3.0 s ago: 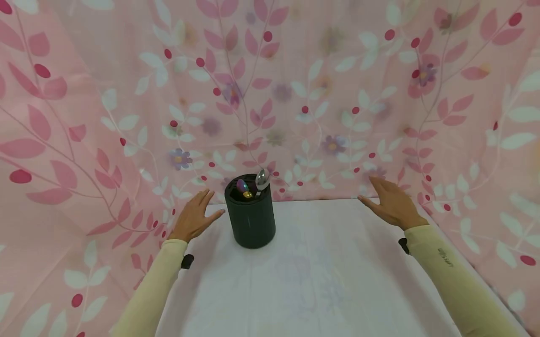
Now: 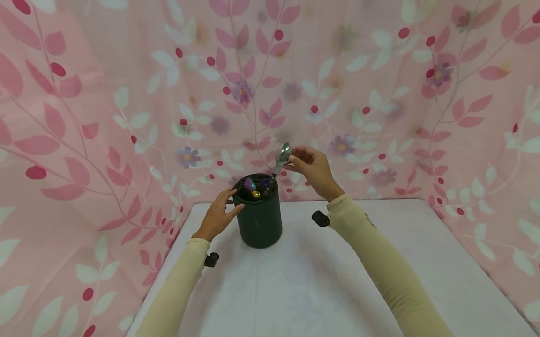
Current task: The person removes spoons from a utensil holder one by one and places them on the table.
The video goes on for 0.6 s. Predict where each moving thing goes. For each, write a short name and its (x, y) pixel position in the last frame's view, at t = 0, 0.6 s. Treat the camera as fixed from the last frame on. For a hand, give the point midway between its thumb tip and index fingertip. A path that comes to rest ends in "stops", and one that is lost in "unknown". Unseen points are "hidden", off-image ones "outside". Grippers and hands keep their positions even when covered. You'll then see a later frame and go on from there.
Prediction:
silver spoon with black patterned handle: (279, 165) (307, 168)
right hand: (287, 156) (314, 143)

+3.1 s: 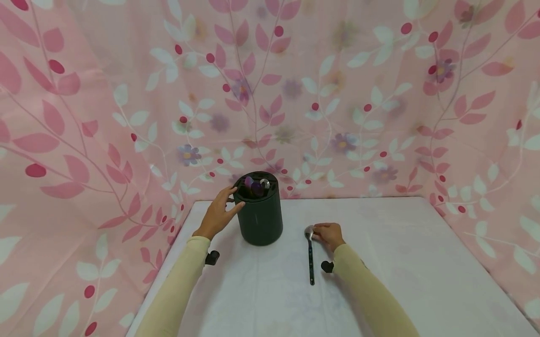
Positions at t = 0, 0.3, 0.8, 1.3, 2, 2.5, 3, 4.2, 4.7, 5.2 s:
dark purple spoon: (256, 187) (256, 187) (256, 187) (256, 187) (256, 187) (256, 187) (255, 187) (258, 173) (268, 161) (290, 163)
right hand: (313, 229) (314, 230) (329, 231) (328, 222) (282, 188) (260, 186) (258, 188) (261, 171) (274, 146) (298, 139)

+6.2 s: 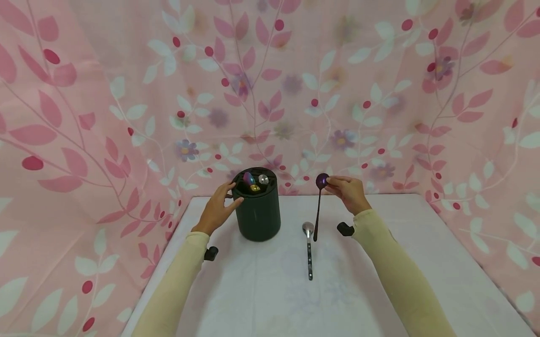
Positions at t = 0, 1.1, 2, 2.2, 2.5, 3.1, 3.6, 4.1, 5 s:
dark purple spoon: (319, 205) (328, 240) (332, 248) (328, 251) stops
right hand: (326, 178) (332, 218) (334, 226) (338, 225) (340, 224) (331, 207) (298, 187) (276, 179) (264, 176)

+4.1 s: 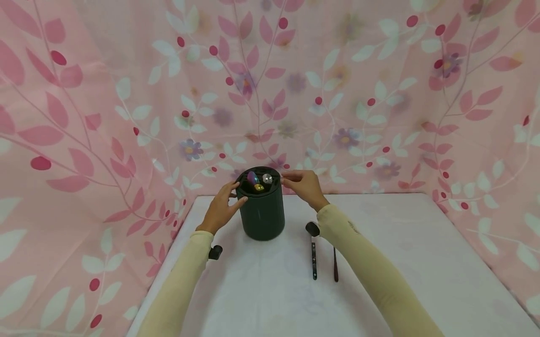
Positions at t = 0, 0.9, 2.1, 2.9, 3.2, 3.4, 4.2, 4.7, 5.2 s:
plain silver spoon: (267, 179) (267, 178) (271, 173) (284, 154) (300, 157) (312, 168) (352, 204) (355, 229) (355, 242)
right hand: (280, 178) (268, 175) (274, 166) (297, 138) (314, 139) (325, 148) (357, 179) (359, 201) (356, 217)

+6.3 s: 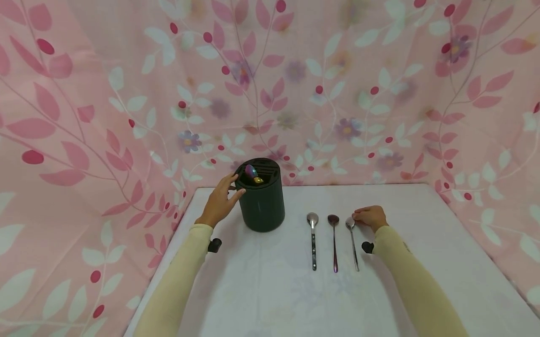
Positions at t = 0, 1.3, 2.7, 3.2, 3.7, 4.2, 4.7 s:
iridescent spoon with ornate handle: (251, 171) (251, 171) (250, 172) (251, 171) (256, 167) (264, 151) (275, 142)
right hand: (354, 216) (315, 186) (252, 173) (253, 172) (258, 166) (268, 146) (285, 128)

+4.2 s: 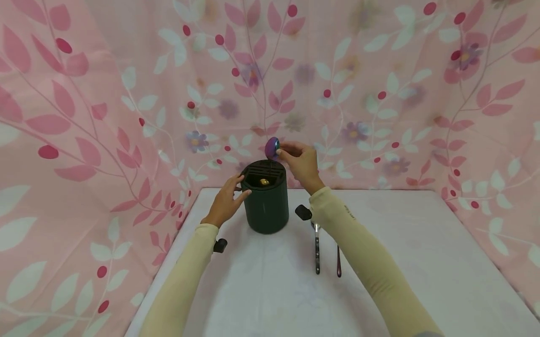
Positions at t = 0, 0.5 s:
iridescent spoon with ornate handle: (272, 153) (283, 144)
right hand: (276, 147) (294, 130)

